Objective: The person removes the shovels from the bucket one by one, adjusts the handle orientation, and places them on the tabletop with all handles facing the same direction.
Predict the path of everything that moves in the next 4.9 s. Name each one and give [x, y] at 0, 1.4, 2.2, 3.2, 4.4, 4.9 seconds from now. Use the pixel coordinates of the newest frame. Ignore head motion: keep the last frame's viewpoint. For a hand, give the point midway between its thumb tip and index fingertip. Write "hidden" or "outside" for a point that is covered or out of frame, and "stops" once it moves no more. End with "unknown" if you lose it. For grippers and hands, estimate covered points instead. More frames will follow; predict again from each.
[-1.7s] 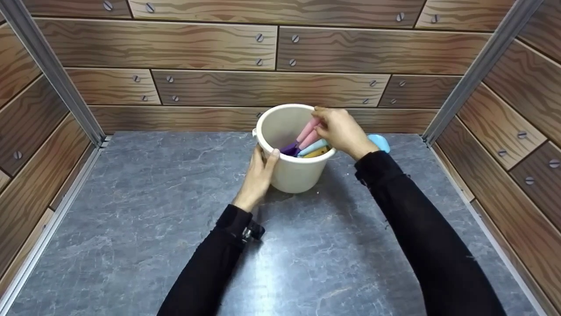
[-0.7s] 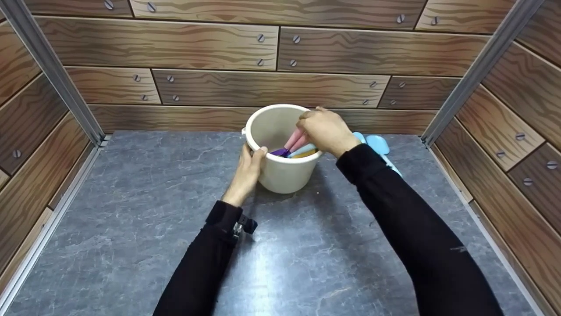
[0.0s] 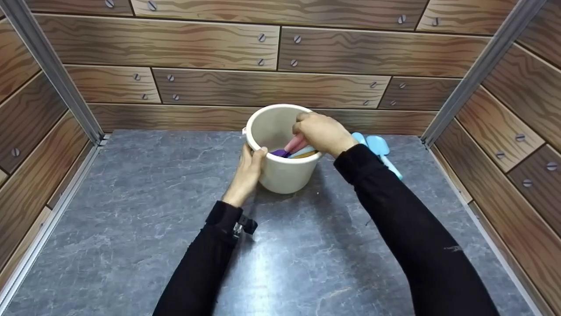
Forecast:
purple shovel with pink handle: [289, 146] [294, 135] [302, 121] [317, 106] [341, 105] [346, 114]
right hand: [306, 143] [314, 131] [322, 119] [343, 105] [367, 107] [368, 117]

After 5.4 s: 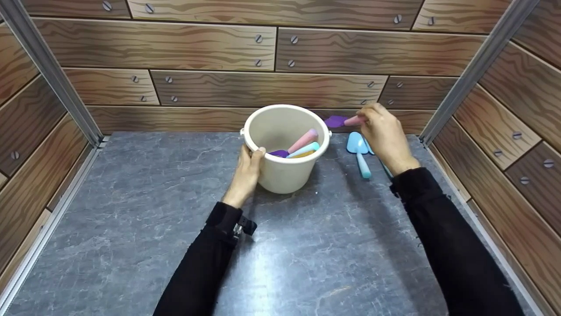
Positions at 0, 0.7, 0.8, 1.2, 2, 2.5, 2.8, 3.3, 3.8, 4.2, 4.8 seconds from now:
purple shovel with pink handle: [345, 122] [347, 132] [347, 134] [347, 140] [347, 144] [342, 147] [340, 149] [338, 151] stops
right hand: [367, 124] [364, 134] [364, 135] [363, 141] [364, 147] [356, 155] [350, 159] [348, 164] [344, 168] [343, 172] [343, 174]

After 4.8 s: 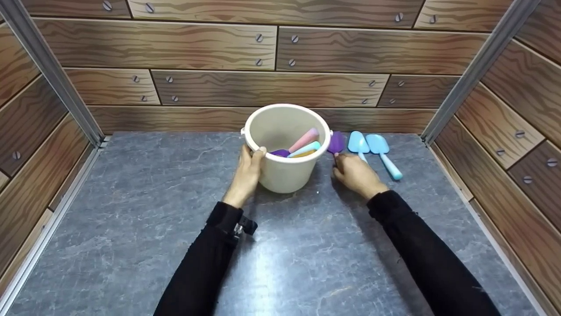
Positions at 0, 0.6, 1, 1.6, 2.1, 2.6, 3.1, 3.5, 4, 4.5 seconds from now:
right hand: [344, 173] [347, 148] [349, 137] [348, 127] [337, 123] [320, 129] [306, 135] [296, 147] [301, 151] [310, 155]

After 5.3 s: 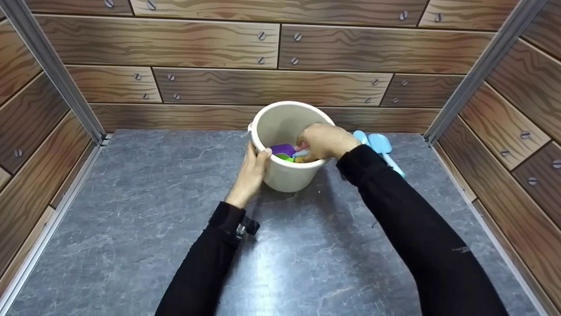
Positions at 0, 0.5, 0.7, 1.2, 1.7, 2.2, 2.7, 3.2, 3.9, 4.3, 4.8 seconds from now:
cream plastic bucket: [291, 148] [288, 149] [287, 149] [286, 149] [286, 148] [287, 149] [287, 149] [286, 149] [278, 147] [271, 146] [271, 146]
purple shovel with pink handle: [295, 148] [291, 149] [290, 148] [292, 145] [294, 140] [298, 132] [306, 129] [304, 131] [290, 134] [285, 132] [293, 129]
left hand: [271, 146] [268, 148] [267, 147] [267, 146] [267, 146] [270, 147] [270, 148] [267, 147] [259, 146] [253, 145] [253, 145]
right hand: [306, 160] [306, 150] [307, 147] [306, 143] [311, 138] [318, 132] [326, 130] [324, 134] [310, 134] [304, 133] [313, 131]

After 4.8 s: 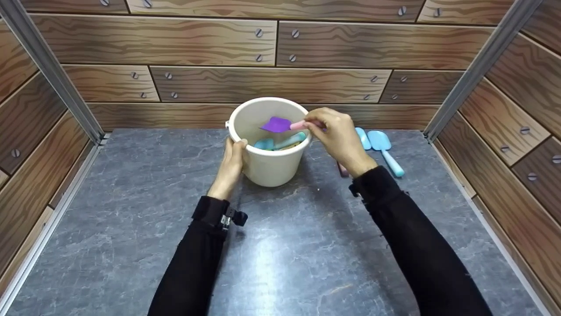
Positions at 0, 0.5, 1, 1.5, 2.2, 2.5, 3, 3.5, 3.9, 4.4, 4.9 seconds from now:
purple shovel with pink handle: [291, 126] [301, 123] [316, 122] [332, 125] [348, 131] [352, 134] [347, 146] [340, 155] [338, 161] [337, 164] [333, 170]
right hand: [312, 129] [324, 126] [341, 125] [358, 129] [374, 137] [375, 141] [366, 152] [358, 159] [355, 164] [349, 170] [344, 179]

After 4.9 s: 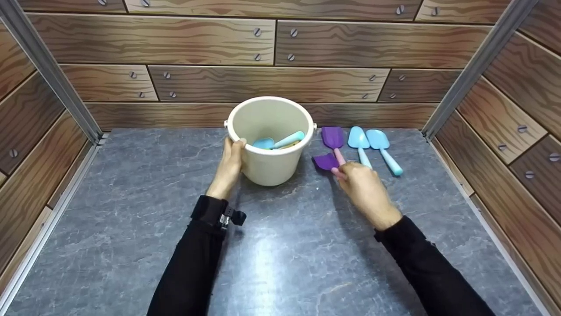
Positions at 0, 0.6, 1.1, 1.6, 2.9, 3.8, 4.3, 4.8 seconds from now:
purple shovel with pink handle: [332, 169] [326, 176] [326, 179] [334, 194] stops
left hand: [249, 141] [250, 141] [249, 141] [249, 141] [249, 141] [266, 134] [290, 139] [291, 152]
right hand: [343, 178] [334, 194] [333, 203] [324, 165] [319, 137] stops

